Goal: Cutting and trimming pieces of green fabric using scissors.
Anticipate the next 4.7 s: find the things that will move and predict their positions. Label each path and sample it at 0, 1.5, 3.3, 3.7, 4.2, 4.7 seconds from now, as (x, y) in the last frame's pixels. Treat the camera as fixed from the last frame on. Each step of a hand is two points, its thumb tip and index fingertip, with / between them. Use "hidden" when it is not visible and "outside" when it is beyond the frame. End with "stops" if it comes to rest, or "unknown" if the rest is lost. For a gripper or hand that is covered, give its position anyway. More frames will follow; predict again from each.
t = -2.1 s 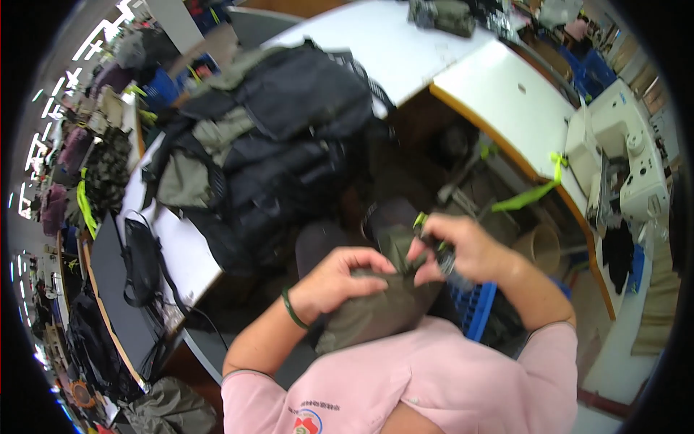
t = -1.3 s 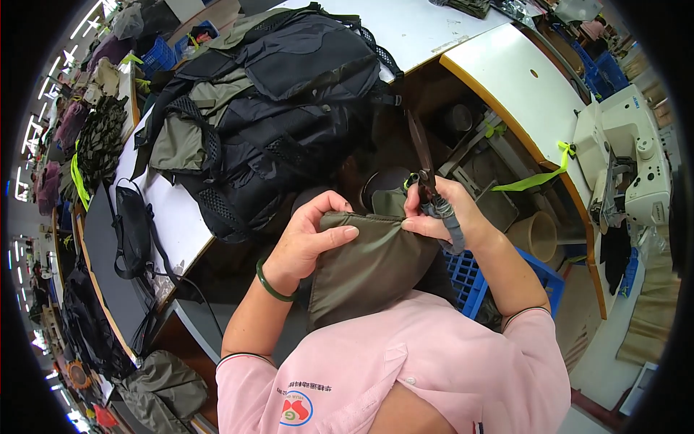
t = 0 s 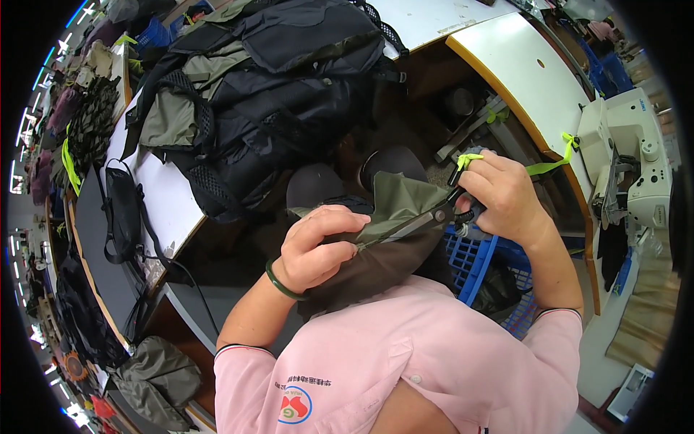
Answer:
large scissors with wrapped handles: (439, 215) (417, 225) (623, 373) (565, 219) (485, 167) (518, 154)
olive green fabric piece: (374, 244) (371, 261) (557, 326) hidden hidden hidden
left hand: (356, 250)/(352, 247) (367, 234)/(362, 224) (303, 112)/(300, 118) (251, 49)/(247, 54) (233, 27)/(235, 29) unknown
right hand: (467, 192)/(472, 189) (395, 250)/(403, 226) (631, 357)/(630, 354) (550, 208)/(560, 209) (470, 188)/(482, 178) (478, 182)/(487, 167)

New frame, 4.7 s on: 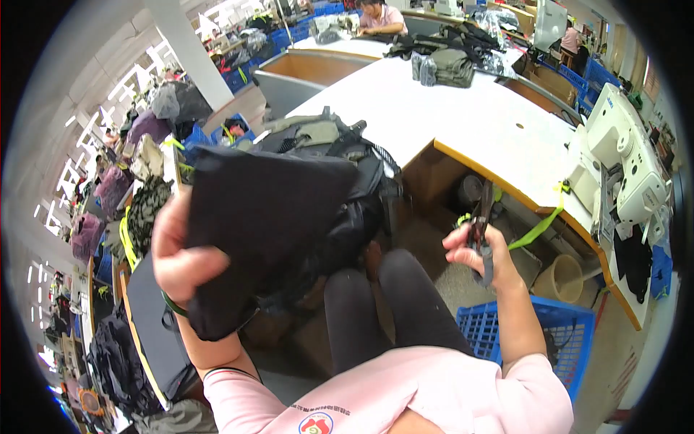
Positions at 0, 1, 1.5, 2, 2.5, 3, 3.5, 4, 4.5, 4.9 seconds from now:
large scissors with wrapped handles: (480, 226) (419, 288) (436, 265) (472, 226) (458, 244) (416, 248) (414, 260) (457, 268) (448, 278) (446, 276)
olive green and black fabric piece: (266, 222) (382, 321) (385, 354) (344, 339) (371, 306) (367, 308) (376, 313) (377, 311) (380, 318) (379, 318)
left hand: (210, 253)/(220, 165) (403, 328)/(407, 327) (357, 290)/(359, 282) (308, 295)/(311, 290) (363, 283)/(365, 281) (376, 302)/(372, 290) (382, 309)/(381, 296) (374, 307)/(377, 296) (379, 316)/(381, 305) (377, 315)/(380, 304)
right hand: (452, 257)/(459, 244) (398, 313)/(407, 298) (389, 314)/(402, 291) (418, 269)/(436, 254) (434, 258)/(445, 252) (406, 281)/(409, 271) (408, 289)/(413, 277) (470, 269)/(473, 249) (462, 266)/(465, 254) (459, 261)/(465, 252)

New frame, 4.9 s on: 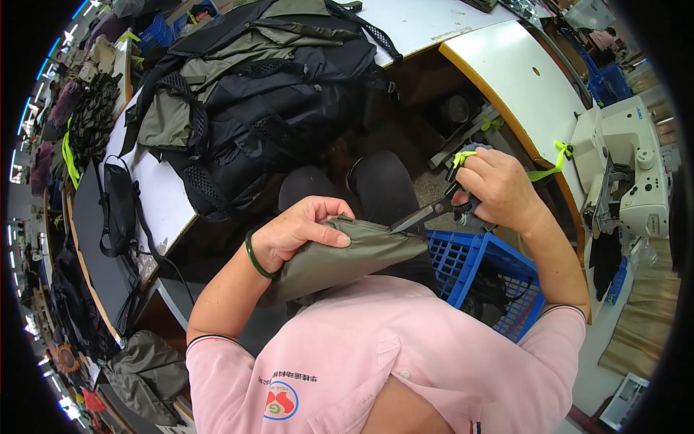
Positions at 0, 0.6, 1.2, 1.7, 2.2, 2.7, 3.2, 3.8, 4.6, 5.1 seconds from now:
large scissors with wrapped handles: (440, 207) (431, 212) (423, 224) (426, 211) (445, 238) (447, 242) (444, 236) (446, 237) (433, 226) (433, 235)
olive green and black fabric piece: (352, 252) (355, 250) (358, 258) (358, 257) (357, 240) (365, 237) (356, 239) (364, 241) (357, 261) (363, 266)
left hand: (348, 244)/(352, 227) (366, 244)/(363, 229) (375, 252)/(375, 237) (375, 255)/(360, 239) (339, 249)/(328, 253) (336, 250)/(327, 253) (340, 249)/(323, 252) (339, 251)/(324, 252) (360, 242)/(360, 237) (365, 231)/(363, 237)
right hand: (459, 192)/(471, 185) (443, 248)/(460, 209) (434, 257)/(458, 221) (422, 243)/(433, 215) (443, 266)/(455, 234) (469, 238)/(473, 225) (449, 250)/(467, 222) (456, 249)/(473, 223) (412, 256)/(421, 235) (445, 269)/(457, 233)

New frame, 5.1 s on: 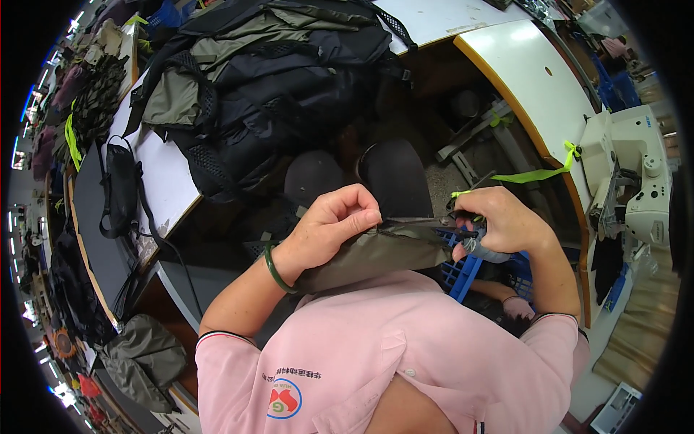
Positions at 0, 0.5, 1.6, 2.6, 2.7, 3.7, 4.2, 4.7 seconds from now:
large scissors with wrapped handles: (445, 224) (441, 230) (397, 227) (475, 215) (472, 213) (450, 233) (443, 233) (443, 232)
olive green and black fabric piece: (374, 252) (377, 256) (344, 259) (391, 250) (389, 252) (383, 230) stops
left hand: (377, 215)/(375, 222) (386, 221)/(382, 226) (352, 221)/(348, 219) (348, 238)/(348, 242) (349, 243)/(349, 246) (344, 272)/(366, 268) (343, 273)/(364, 269) (352, 261)/(363, 265)
right hand: (455, 260)/(469, 224) (458, 266)/(468, 232) (414, 248)/(413, 231) (469, 233)/(482, 210) (463, 236)/(478, 210) (476, 228)/(481, 211) (472, 224)/(475, 213) (474, 219)/(471, 212)

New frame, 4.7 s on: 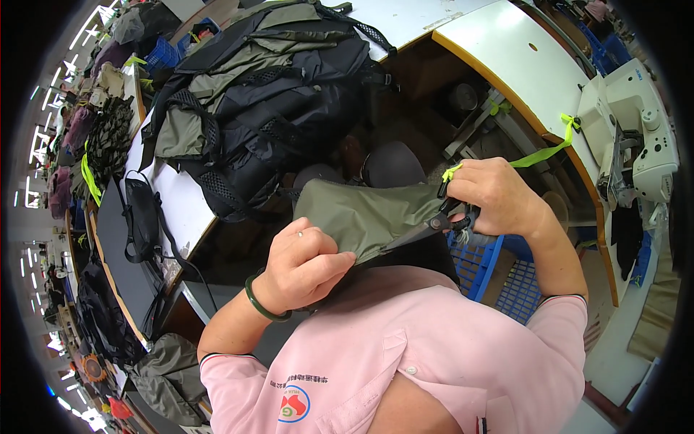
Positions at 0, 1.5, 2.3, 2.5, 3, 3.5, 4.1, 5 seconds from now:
large scissors with wrapped handles: (436, 222) (438, 197) (425, 191) (410, 187) (431, 199) (419, 214) (423, 210) (449, 221)
olive green and black fabric piece: (367, 225) (355, 252) (357, 259) (357, 255) (365, 251) (368, 255) (372, 235) (376, 242)
left hand: (346, 258)/(352, 259) (354, 228)/(370, 211) (375, 234)/(382, 215) (371, 250)/(364, 224) (369, 248)/(358, 226) (376, 250)/(367, 228) (361, 247)/(348, 242) (360, 254)/(350, 256)
right hand: (466, 205)/(461, 199) (461, 184)/(476, 174) (406, 227)/(416, 197) (396, 227)/(401, 205) (417, 231)/(426, 200) (434, 243)/(451, 201) (416, 233)/(422, 209) (442, 236)/(441, 218)

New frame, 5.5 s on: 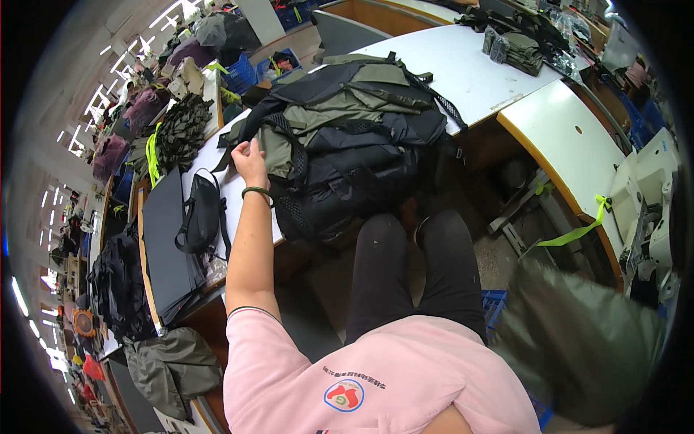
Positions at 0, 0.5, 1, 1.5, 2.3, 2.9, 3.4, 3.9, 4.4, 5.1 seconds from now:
large scissors with wrapped handles: (572, 293) (630, 300) (546, 236) (513, 169) (434, 139) (509, 171) (485, 243) (477, 258) (478, 260) (461, 273)
olive green and black fabric piece: (342, 89) (332, 86) (331, 83) (335, 104) (386, 196) (414, 234) (398, 250) (398, 246) (397, 247) (402, 240)
left hand: (256, 139)/(245, 143) (276, 102)/(267, 99) (290, 92)/(284, 92) (426, 205)/(432, 205) (434, 250)/(435, 245) (402, 210)/(405, 204) (396, 267)/(408, 262) (396, 274)/(410, 275) (397, 272)/(412, 273) (419, 268)/(428, 261)

